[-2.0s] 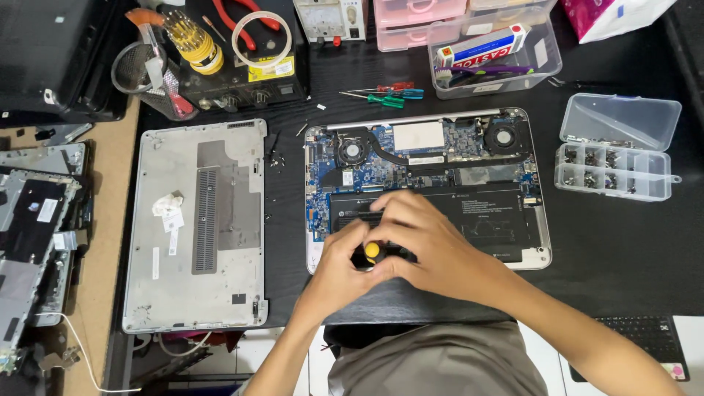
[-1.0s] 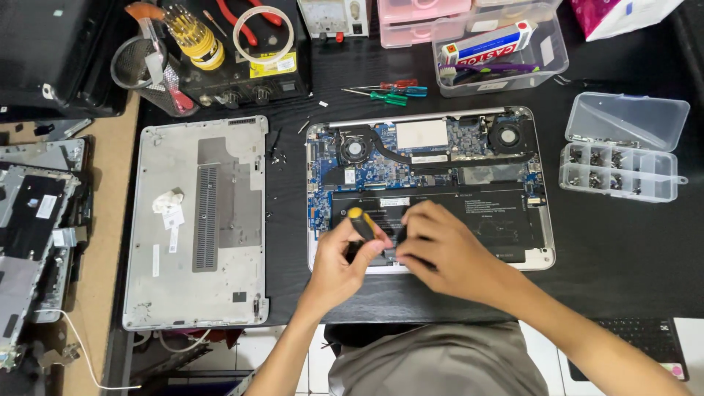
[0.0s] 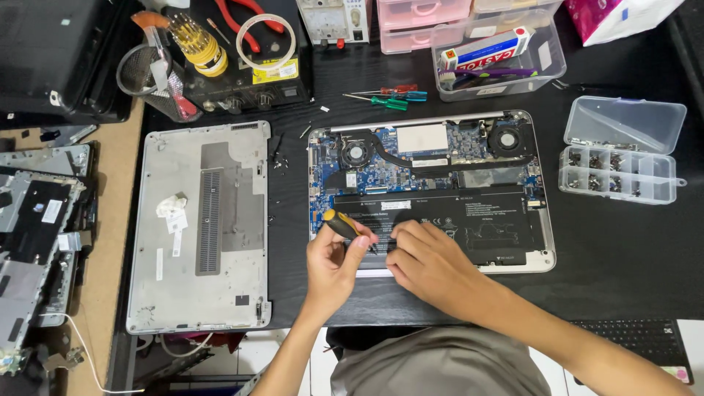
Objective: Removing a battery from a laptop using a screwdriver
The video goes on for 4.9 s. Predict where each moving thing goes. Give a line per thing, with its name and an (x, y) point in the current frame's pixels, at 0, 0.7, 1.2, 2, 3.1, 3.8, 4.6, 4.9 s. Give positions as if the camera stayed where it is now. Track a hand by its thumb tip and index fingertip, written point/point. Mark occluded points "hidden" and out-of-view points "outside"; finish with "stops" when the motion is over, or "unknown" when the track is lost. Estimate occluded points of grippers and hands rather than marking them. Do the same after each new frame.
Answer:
yellow and black screwdriver: (348, 229) (229, 253) (230, 250) (231, 247) (378, 268) (376, 264) (420, 316) (500, 320)
left hand: (367, 236)/(367, 231) (242, 246)/(240, 243) (245, 243)/(243, 241) (246, 240)/(247, 238) (394, 267)/(385, 262) (392, 263)/(385, 259) (423, 315)/(410, 310) (474, 312)/(473, 322)
right hand: (386, 259)/(401, 263) (286, 214)/(294, 213) (281, 212)/(293, 212) (299, 201)/(305, 202) (436, 174)/(439, 167) stops

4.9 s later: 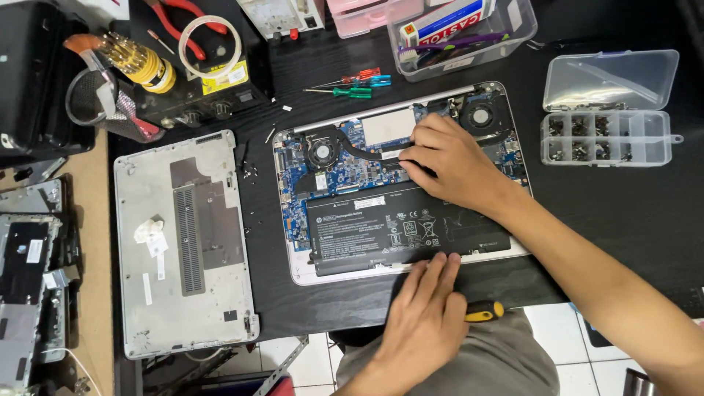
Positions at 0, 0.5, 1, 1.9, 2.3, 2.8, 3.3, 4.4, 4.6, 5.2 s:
yellow and black screwdriver: (475, 312) (298, 278) (264, 280) (260, 283) (341, 298) (408, 302) (337, 184) (362, 236) (372, 260) (374, 269)
left hand: (448, 306)/(447, 317) (323, 265)/(340, 248) (278, 260)/(281, 253) (271, 262)/(274, 254) (351, 274)/(349, 274) (411, 272)/(420, 267) (368, 188)/(386, 202) (387, 227)/(390, 213) (387, 256)/(393, 234) (380, 254)/(388, 239)
right hand: (400, 162)/(402, 158) (421, 150)/(414, 148) (487, 276)/(473, 225) (472, 245)/(466, 203) (469, 256)/(474, 206) (439, 295)/(438, 282) (435, 308)/(415, 300) (526, 262)/(517, 241) (514, 241)/(506, 223) (421, 254)/(402, 216)

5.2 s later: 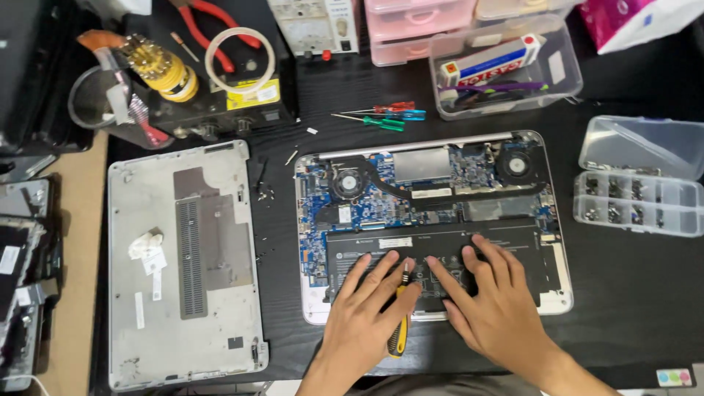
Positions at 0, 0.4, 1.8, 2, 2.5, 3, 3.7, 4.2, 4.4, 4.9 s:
yellow and black screwdriver: (399, 319) (398, 321) (255, 327) (242, 335) (248, 333) (263, 327) (270, 321) (254, 307) (261, 306) (333, 299)
left hand: (406, 302)/(417, 288) (403, 302)/(412, 291) (259, 298)/(259, 290) (242, 304)/(242, 301) (244, 300)/(250, 296) (262, 295)/(266, 290) (271, 292)/(271, 288) (266, 288)/(266, 282) (276, 298)/(275, 273) (362, 293)/(342, 270)
right hand: (444, 303)/(430, 261) (446, 300)/(432, 260) (356, 342)/(335, 294) (343, 350)/(329, 293) (346, 350)/(336, 296) (342, 351)/(333, 297) (337, 351)/(332, 296) (358, 326)/(348, 308) (450, 280)/(440, 241) (543, 268)/(570, 222)

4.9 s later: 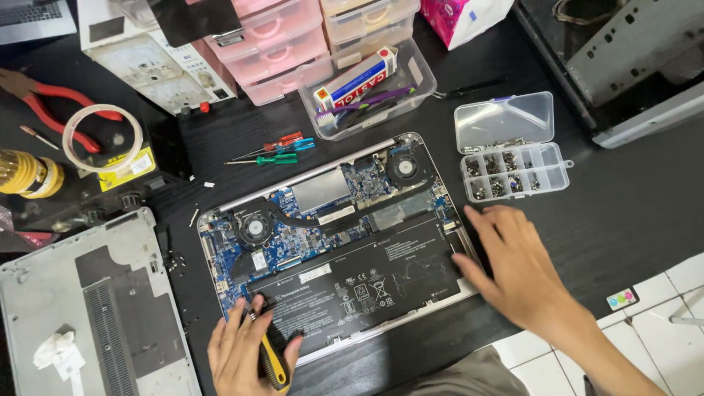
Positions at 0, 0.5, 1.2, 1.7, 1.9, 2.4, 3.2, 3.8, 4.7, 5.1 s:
yellow and black screwdriver: (269, 352) (270, 359) (428, 187) (433, 190) (435, 191) (460, 198) (451, 204) (453, 201) (459, 204) (453, 215)
left hand: (299, 334)/(273, 318) (295, 332)/(278, 316) (449, 200)/(446, 207) (449, 202)/(434, 211) (449, 202)/(433, 212) (459, 219)/(453, 206) (454, 211)/(448, 209) (454, 211)/(455, 202) (461, 216)/(452, 205) (466, 227)/(444, 217)
right hand: (456, 257)/(468, 207) (462, 225)/(452, 205) (520, 195)/(508, 185) (444, 192)/(435, 164) (440, 191)/(434, 171) (463, 195)/(449, 170) (442, 208)/(442, 191) (453, 204)/(439, 177) (451, 217)/(446, 182) (439, 234)/(434, 195)

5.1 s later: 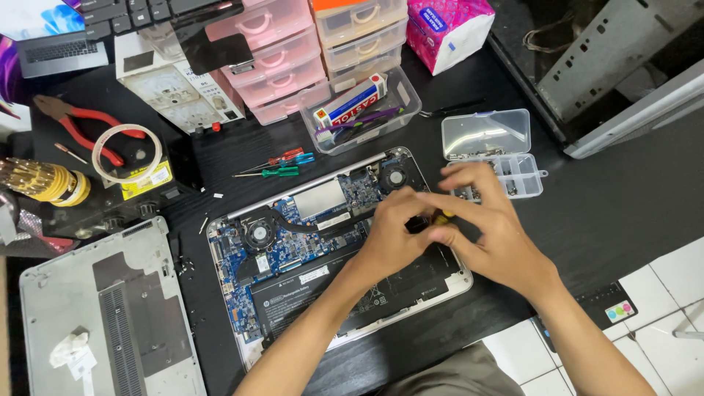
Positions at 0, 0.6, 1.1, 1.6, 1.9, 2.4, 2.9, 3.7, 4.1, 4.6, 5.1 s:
yellow and black screwdriver: (440, 217) (443, 206) (443, 201) (441, 203) (440, 205) (439, 206) (443, 200) (437, 209) (439, 209) (423, 195) (401, 181)
left hand: (453, 228)/(434, 221) (451, 219)/(444, 207) (447, 215)/(439, 216) (444, 218)/(440, 215) (447, 220)/(445, 203) (453, 224)/(434, 220) (445, 218)/(443, 210) (456, 232)/(431, 216) (450, 226)/(433, 213) (436, 202)/(436, 204) (423, 191)/(424, 188)
right hand: (427, 231)/(422, 198) (439, 209)/(429, 180) (446, 200)/(432, 173) (439, 208)/(428, 180) (445, 203)/(431, 175) (442, 206)/(433, 178) (445, 199)/(428, 178) (436, 211)/(426, 185) (438, 211)/(429, 185) (447, 212)/(445, 197) (435, 230)/(431, 217)

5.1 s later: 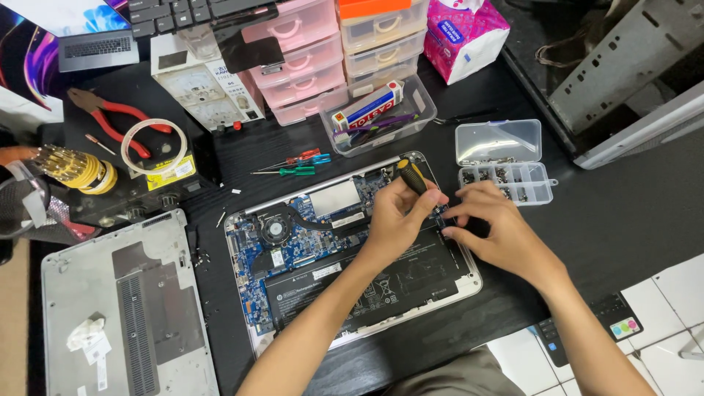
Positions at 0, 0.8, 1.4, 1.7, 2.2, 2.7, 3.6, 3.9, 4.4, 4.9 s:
yellow and black screwdriver: (417, 183) (413, 182) (435, 198) (438, 200) (454, 209) (461, 207) (465, 209) (461, 209) stops
left hand: (438, 193)/(439, 190) (433, 188)/(434, 187) (450, 209)/(447, 205) (451, 210)/(446, 207) (474, 232)/(453, 209) (462, 222)/(460, 204) (458, 223)/(464, 211) (468, 225)/(459, 204) (459, 225)/(452, 220) (456, 224)/(447, 219)
right hand: (447, 232)/(444, 219) (447, 231)/(446, 228) (464, 215)/(468, 216) (476, 201)/(479, 204) (458, 205)/(451, 193) (470, 201)/(457, 182) (464, 209)/(456, 181) (462, 212)/(456, 183) (460, 212)/(451, 187) (452, 215)/(448, 186)

